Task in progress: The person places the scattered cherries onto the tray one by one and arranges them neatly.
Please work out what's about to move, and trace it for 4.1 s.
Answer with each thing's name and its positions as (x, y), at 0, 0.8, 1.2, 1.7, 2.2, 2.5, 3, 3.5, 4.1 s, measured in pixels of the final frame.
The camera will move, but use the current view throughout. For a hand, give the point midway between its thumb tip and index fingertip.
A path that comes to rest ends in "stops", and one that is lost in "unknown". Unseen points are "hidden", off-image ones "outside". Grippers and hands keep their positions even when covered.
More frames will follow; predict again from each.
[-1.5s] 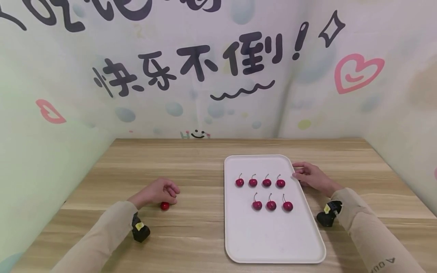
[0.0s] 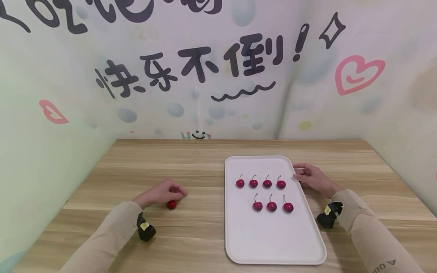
red cherry with stem: (172, 204) (191, 199) (214, 196) (232, 201) (240, 205) stops
left hand: (184, 195) (200, 188) (220, 184) (236, 189) (242, 193) (244, 195) stops

